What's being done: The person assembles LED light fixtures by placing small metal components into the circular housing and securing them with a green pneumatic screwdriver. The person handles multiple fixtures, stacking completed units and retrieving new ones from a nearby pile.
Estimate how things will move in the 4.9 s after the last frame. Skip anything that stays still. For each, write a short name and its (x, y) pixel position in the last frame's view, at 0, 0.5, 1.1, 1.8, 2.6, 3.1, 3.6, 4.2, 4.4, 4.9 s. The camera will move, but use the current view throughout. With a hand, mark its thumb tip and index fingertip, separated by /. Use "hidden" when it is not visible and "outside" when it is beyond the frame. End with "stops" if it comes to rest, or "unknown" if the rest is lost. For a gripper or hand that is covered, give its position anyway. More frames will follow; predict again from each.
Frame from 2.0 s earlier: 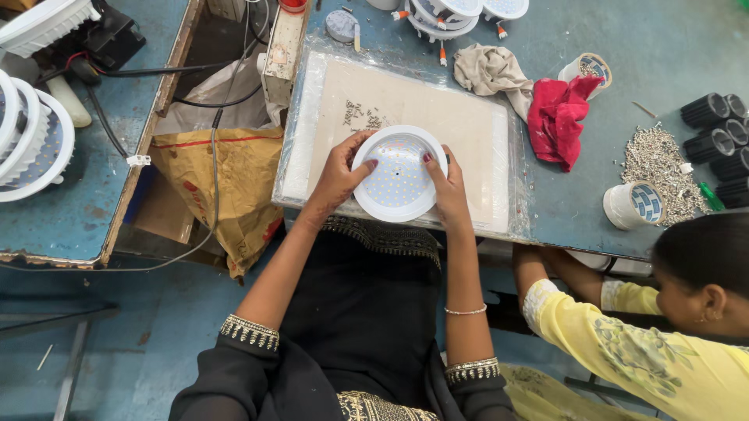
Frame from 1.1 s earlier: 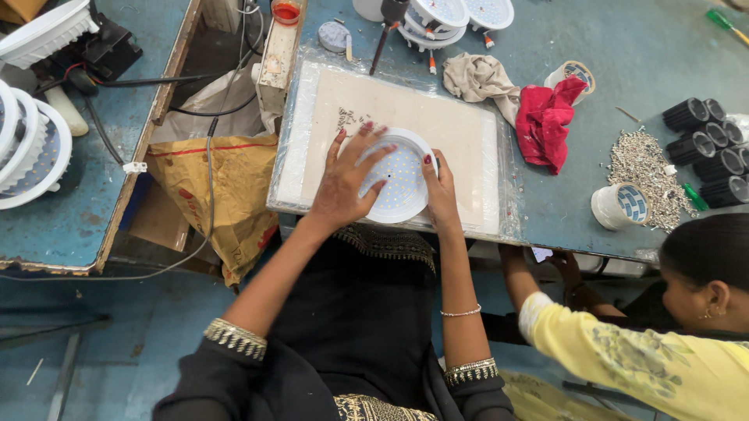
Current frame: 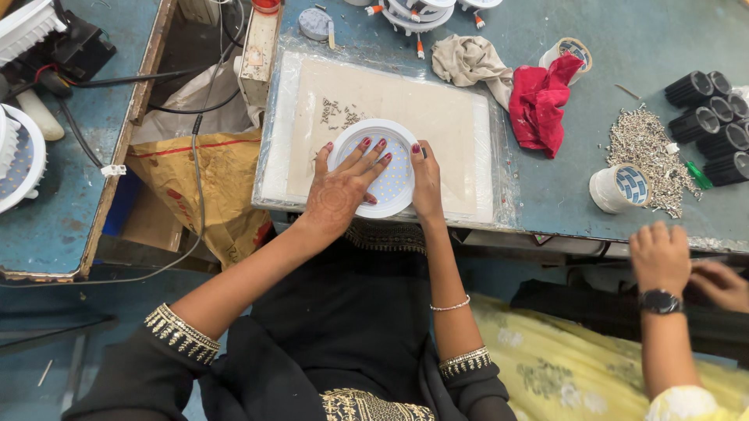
left hand: (372, 199)/(388, 158) (372, 201)/(380, 156) (382, 202)/(375, 155) (388, 198)/(370, 155) (397, 193)/(365, 157) (396, 183)/(367, 158) (378, 180)/(367, 163) (387, 176)/(369, 163) (388, 173)/(374, 167) (354, 142)/(347, 120)

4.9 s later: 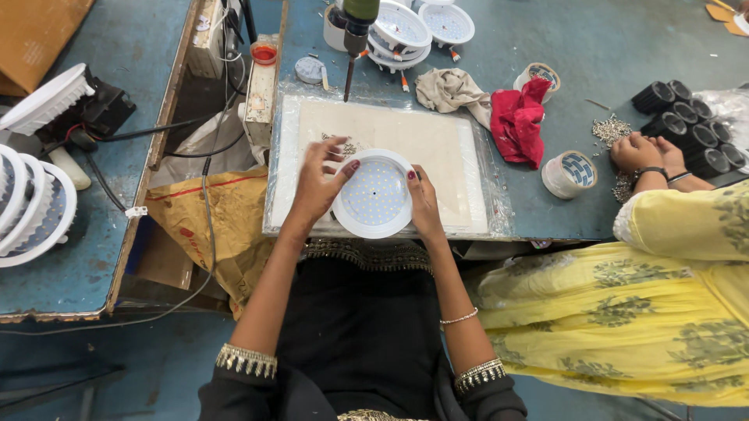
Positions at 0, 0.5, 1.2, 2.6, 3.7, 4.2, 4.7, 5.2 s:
round white LED light fixture: (374, 193) (371, 196) (371, 209) stops
left hand: (359, 164)/(350, 147) (354, 162)/(365, 160) (363, 170)/(372, 182) stops
right hand: (413, 174)/(397, 174) (403, 183)/(407, 172) (362, 240)/(356, 191) (358, 223)/(376, 189) (348, 227)/(374, 188) (345, 223)/(380, 191) (346, 228)/(377, 191) (351, 231)/(371, 192)

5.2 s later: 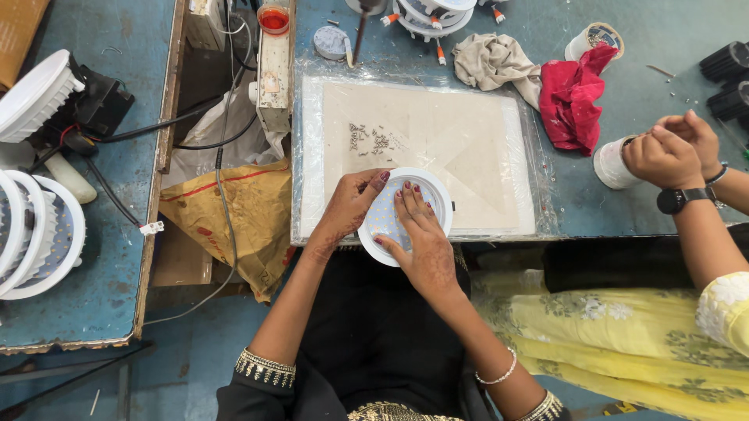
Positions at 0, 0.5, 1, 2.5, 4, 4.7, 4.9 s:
right hand: (378, 239)/(399, 193) (380, 244)/(396, 193) (387, 247)/(391, 198) (399, 249)/(381, 203) (415, 252)/(376, 219) (420, 245)/(376, 227) (423, 245)/(374, 233)

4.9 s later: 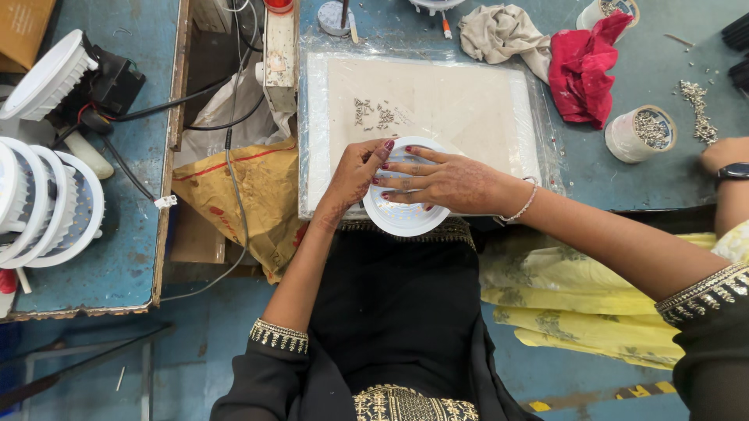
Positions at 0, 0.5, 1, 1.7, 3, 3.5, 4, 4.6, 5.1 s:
round white LED light fixture: (407, 186) (409, 186) (408, 185) (396, 151) stops
left hand: (388, 145)/(399, 147) (387, 143)/(400, 146) (389, 142)/(401, 143) (368, 127)/(373, 119) (377, 150)/(378, 115) (374, 156)/(377, 114) (377, 150)/(375, 114) (378, 145)/(375, 114) (378, 152)/(377, 112)
right hand: (430, 214)/(380, 202) (431, 212)/(391, 170) (429, 183)/(455, 135) (422, 161)/(422, 130) (424, 145)/(437, 130) (424, 141)/(438, 132) (421, 159)/(435, 132) (421, 147)/(445, 129) (424, 139)/(445, 134)

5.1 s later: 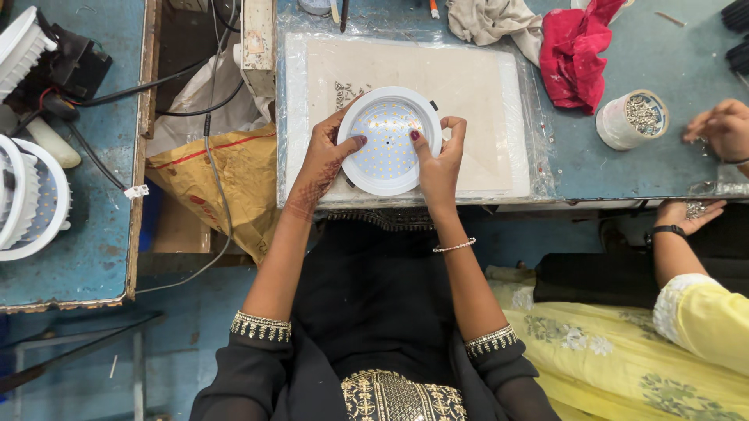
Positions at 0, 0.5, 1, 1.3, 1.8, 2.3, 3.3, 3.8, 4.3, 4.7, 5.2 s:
round white LED light fixture: (389, 140) (387, 141) (388, 142) (388, 142) (387, 143) (386, 140) (387, 137) (386, 140) (385, 145) (386, 146) (381, 162)
left hand: (367, 144)/(365, 101) (367, 132)/(366, 100) (368, 136)/(364, 102) (367, 141)/(364, 101) (362, 149)/(363, 102) (364, 137)/(362, 99) (367, 129)/(361, 101) (367, 130)/(359, 100) (368, 131)/(363, 105) (369, 129)/(364, 105) (366, 157)/(368, 129)
right hand: (414, 130)/(436, 124) (411, 149)/(429, 114) (410, 141)/(434, 119) (412, 138)/(436, 122) (411, 132)/(430, 122) (414, 145)/(430, 112) (406, 145)/(443, 110) (406, 155)/(435, 103) (403, 166)/(430, 98) (402, 168)/(433, 103) (420, 58)/(440, 34)

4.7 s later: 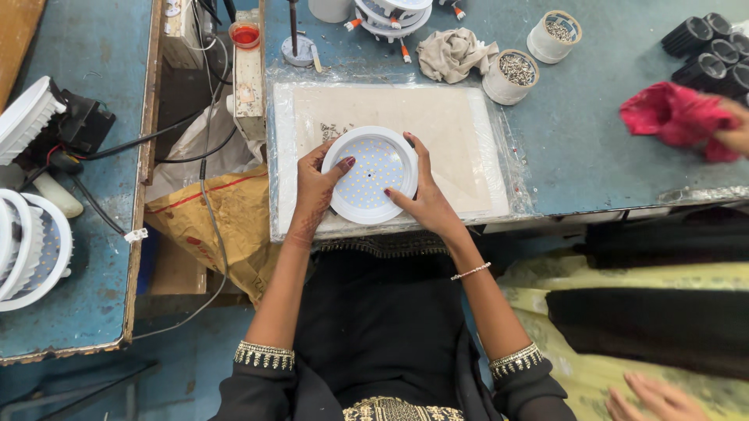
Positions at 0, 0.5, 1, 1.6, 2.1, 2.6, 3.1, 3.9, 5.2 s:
green pneumatic screwdriver: (293, 21) (293, 21) (333, 39) (401, 70) (430, 79) (446, 76) (421, 49) (452, 66) (579, 130)
left hand: (354, 161)/(348, 140) (352, 185)/(352, 161) (335, 182)/(349, 167) (334, 183)/(348, 168) (337, 183)/(352, 171) (373, 197)/(324, 142) (387, 221)/(380, 172) (386, 220)/(381, 173) (356, 120)/(356, 117)
right hand: (386, 194)/(409, 135) (393, 97)/(409, 76) unknown

